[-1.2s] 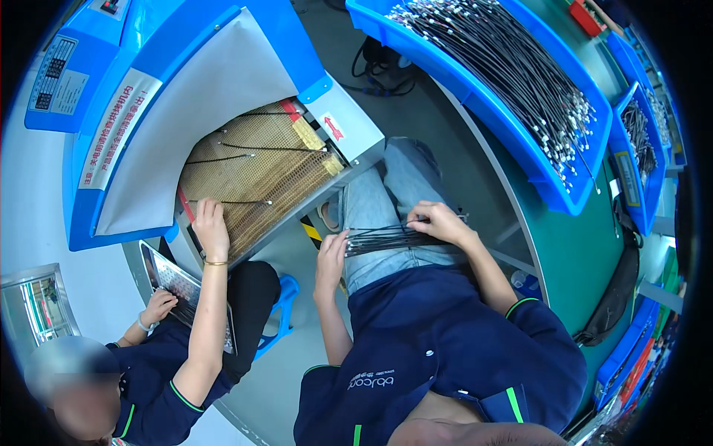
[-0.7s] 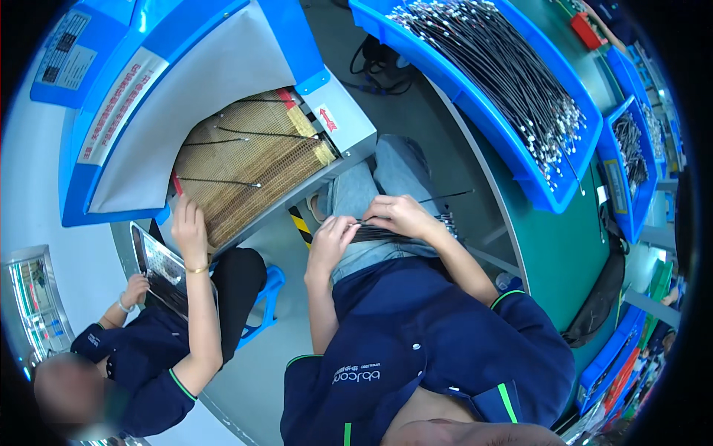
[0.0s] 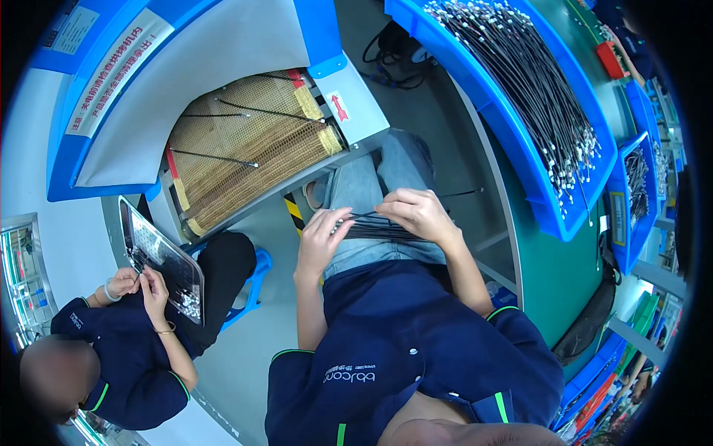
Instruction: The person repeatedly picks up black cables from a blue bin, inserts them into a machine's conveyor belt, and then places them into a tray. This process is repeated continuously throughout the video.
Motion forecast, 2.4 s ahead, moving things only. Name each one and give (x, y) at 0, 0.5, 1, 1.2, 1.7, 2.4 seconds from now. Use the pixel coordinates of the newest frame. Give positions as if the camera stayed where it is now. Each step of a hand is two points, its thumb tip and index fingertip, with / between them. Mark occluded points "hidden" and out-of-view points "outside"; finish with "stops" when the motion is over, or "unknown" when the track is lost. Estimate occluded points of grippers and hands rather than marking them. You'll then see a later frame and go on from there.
black cable with metal ends: (410, 204) (405, 204) (403, 206) (394, 201) (393, 195) (376, 204)
left hand: (351, 222)/(348, 215) (350, 222)/(348, 216) (348, 221)/(347, 216) (336, 219)/(334, 214) (331, 209)/(321, 196) (360, 205)/(362, 199)
right hand: (384, 215)/(381, 208) (385, 214)/(380, 208) (385, 216)/(380, 209) (401, 205)/(396, 197) (406, 200)/(408, 194) (377, 209)/(376, 201)

